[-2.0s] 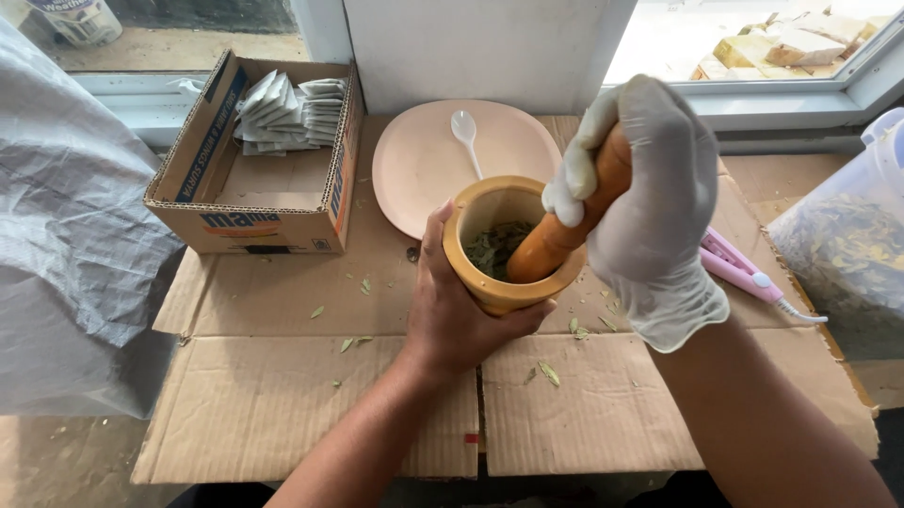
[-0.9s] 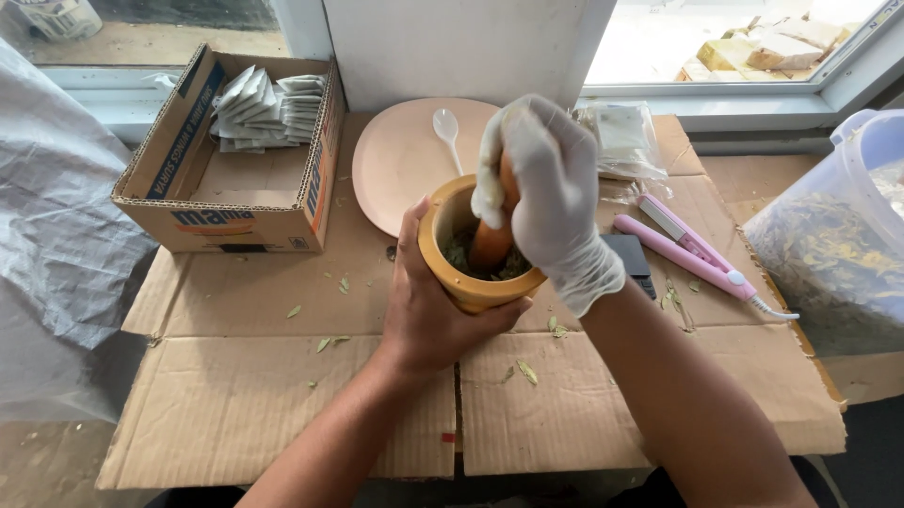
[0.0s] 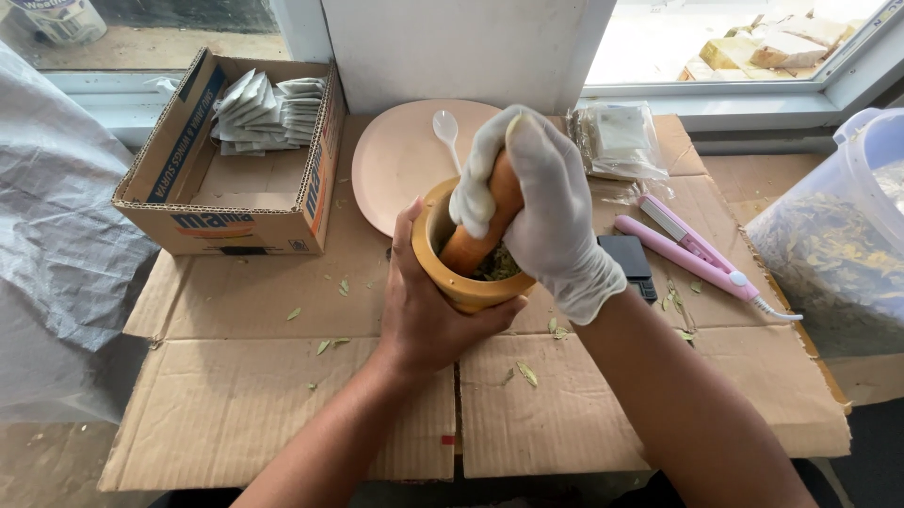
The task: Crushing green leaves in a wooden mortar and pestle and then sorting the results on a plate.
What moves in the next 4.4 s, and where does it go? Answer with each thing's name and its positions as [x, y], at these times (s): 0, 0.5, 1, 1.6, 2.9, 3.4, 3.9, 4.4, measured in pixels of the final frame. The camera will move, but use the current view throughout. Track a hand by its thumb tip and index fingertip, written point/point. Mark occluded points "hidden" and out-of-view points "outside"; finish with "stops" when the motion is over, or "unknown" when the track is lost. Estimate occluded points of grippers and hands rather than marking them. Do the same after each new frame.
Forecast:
wooden mortar: [477, 250] [477, 249] [486, 250] [472, 260] [472, 260] [472, 260] [475, 268] [280, 298]
wooden pestle: [487, 210] [498, 203] [546, 178] [497, 145] [182, 341] [178, 348] stops
left hand: [519, 302]/[413, 205] [519, 303]/[414, 205] [526, 321]/[408, 202] [455, 205]/[428, 145] [179, 299]/[187, 291] [204, 273]/[224, 248] [451, 233]/[444, 186] [209, 257]/[223, 209]
right hand: [512, 119]/[478, 171] [564, 96]/[505, 139] [678, 43]/[641, 100] [632, 2]/[590, 65] [139, 388]/[188, 326] [216, 352]/[228, 276] [453, 202]/[445, 194] [189, 253]/[224, 225]

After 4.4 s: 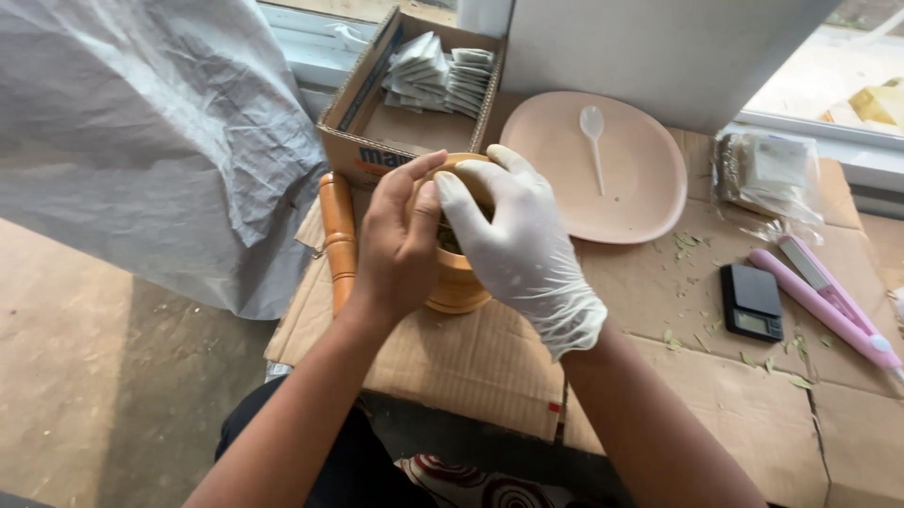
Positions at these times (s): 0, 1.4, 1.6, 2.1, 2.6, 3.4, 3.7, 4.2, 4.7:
wooden mortar: [455, 240] [408, 221] stops
white plastic spoon: [595, 143] [595, 143] [595, 143] [595, 143] [595, 143] [584, 222] [588, 210] [525, 178] [517, 170]
left hand: [430, 190]/[444, 153] [609, 236]/[608, 220] [611, 238]/[610, 227] [591, 227]/[562, 200] [573, 227]/[554, 188] [620, 227]/[587, 241] [584, 220]/[589, 210] [531, 215]/[530, 191] [528, 205]/[527, 190]
right hand: [428, 183]/[440, 167] [617, 234]/[615, 222] [618, 240]/[616, 242] [627, 232]/[645, 204] [639, 227]/[658, 194] [606, 254]/[620, 254] [600, 257]/[587, 248] [621, 355]/[609, 285] [544, 326]/[528, 266]

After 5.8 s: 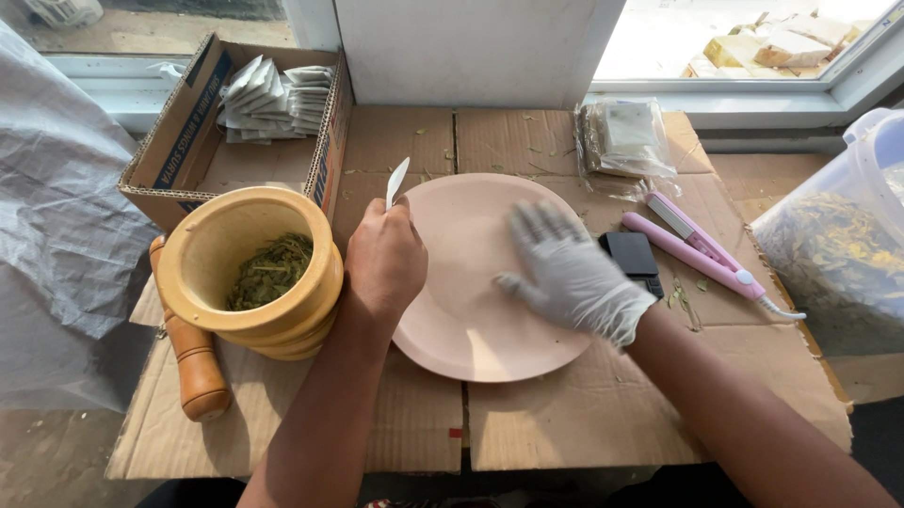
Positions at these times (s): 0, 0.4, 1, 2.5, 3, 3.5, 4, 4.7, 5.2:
white plastic spoon: [394, 186] [384, 180] [393, 183] [394, 182] [394, 183] [397, 182] [398, 181] [404, 182] [447, 180]
left hand: [403, 223]/[402, 210] [408, 206]/[394, 197] [409, 209]/[398, 196] [410, 211]/[398, 197] [409, 213]/[400, 199] [411, 211]/[403, 198] [413, 212]/[401, 197] [421, 215]/[409, 199] [482, 216]/[468, 168]
right hand: [503, 285]/[509, 220] [398, 319]/[391, 291] [441, 271]/[444, 208] [452, 258]/[451, 205] [476, 231]/[506, 181] [454, 243]/[485, 191] [450, 285]/[437, 236] [516, 231]/[534, 180] [464, 249]/[460, 207]

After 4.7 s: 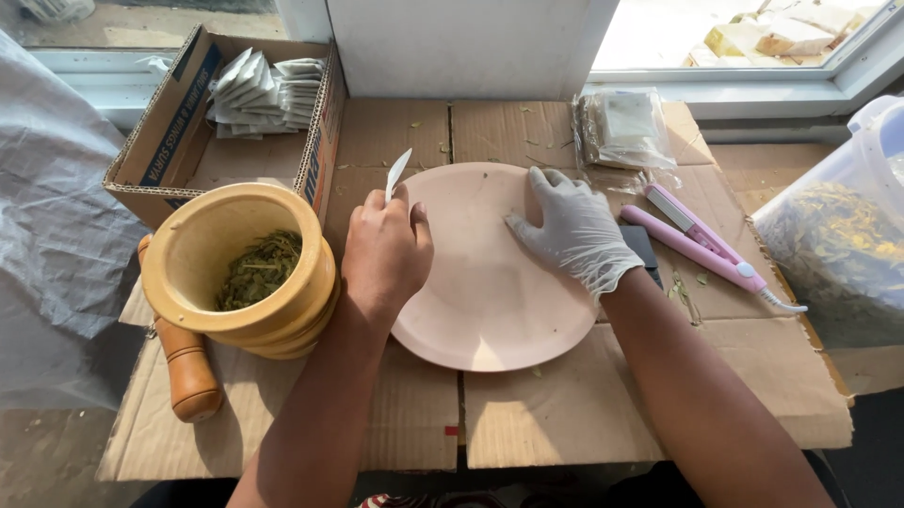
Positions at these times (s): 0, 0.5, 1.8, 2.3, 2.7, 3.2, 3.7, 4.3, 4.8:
wooden mortar: [240, 270] [240, 270] [240, 270] [240, 270] [240, 270] [240, 270] [295, 271] [301, 269] [308, 267]
white plastic spoon: [395, 176] [440, 175] [463, 239] [476, 239] [397, 262] stops
left hand: [414, 210]/[402, 194] [474, 210]/[460, 161] [448, 240]/[446, 226] [465, 247]/[467, 235] [458, 226]/[479, 192] [322, 235]/[313, 190] [241, 264]/[192, 212] [323, 334]/[164, 214] [332, 331]/[174, 213]
right hand: [511, 225]/[530, 172] [458, 245]/[454, 201] [486, 244]/[475, 233] [490, 243]/[479, 231] [481, 206]/[474, 169] [325, 175]/[289, 156] [267, 267]/[249, 196] [263, 280]/[238, 254] [351, 226]/[326, 214]

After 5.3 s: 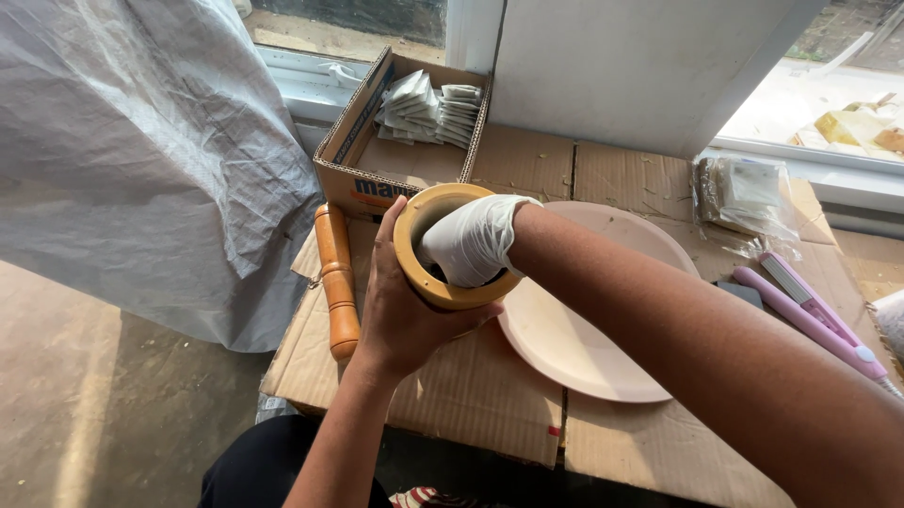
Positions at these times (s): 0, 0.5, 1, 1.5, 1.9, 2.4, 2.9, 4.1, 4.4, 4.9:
handful of crushed green leaves: hidden [437, 264] [452, 245] [452, 244] [460, 241] [520, 190] [589, 298] [580, 322] stops
right hand: [461, 270]/[426, 250] [455, 273]/[415, 256] [466, 261]/[434, 237] [463, 251]/[432, 226] [472, 248]/[433, 221] [514, 202]/[491, 188] [600, 303]/[570, 284] [451, 256]/[457, 258] [447, 251]/[451, 253] [473, 221]/[474, 224]

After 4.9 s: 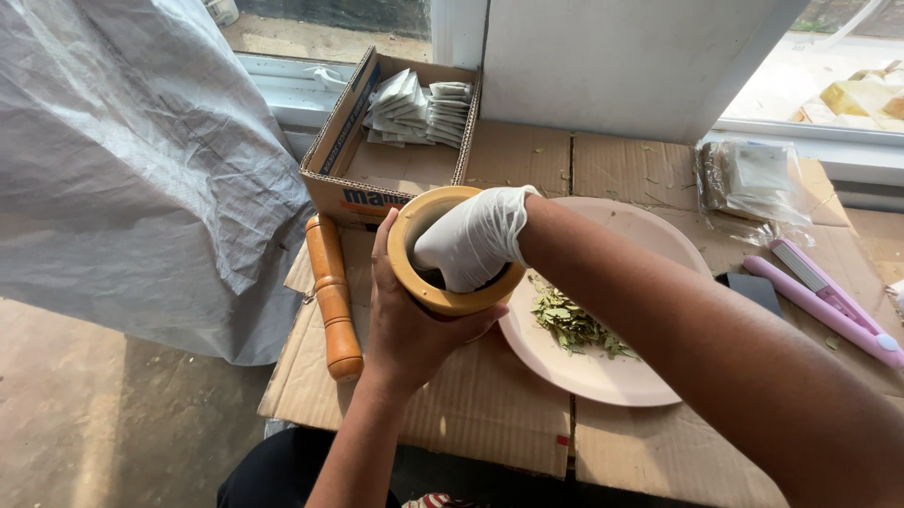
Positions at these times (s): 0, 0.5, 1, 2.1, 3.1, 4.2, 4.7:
wooden mortar: [453, 260] [455, 260] [456, 264] [457, 261] [459, 270] [471, 278] [472, 275]
handful of crushed green leaves: hidden hidden [443, 240] [595, 289] hidden hidden hidden
left hand: [501, 315]/[392, 211] [502, 313]/[394, 212] [501, 314]/[388, 214] [500, 311]/[390, 216] [508, 326]/[393, 226] [516, 335]/[408, 234] [519, 327]/[403, 234]
right hand: [470, 220]/[472, 223] [457, 263]/[455, 267] [454, 252]/[433, 246] [619, 288]/[585, 283] [463, 233]/[410, 234] [390, 230]/[353, 249] [408, 235]/[375, 260]

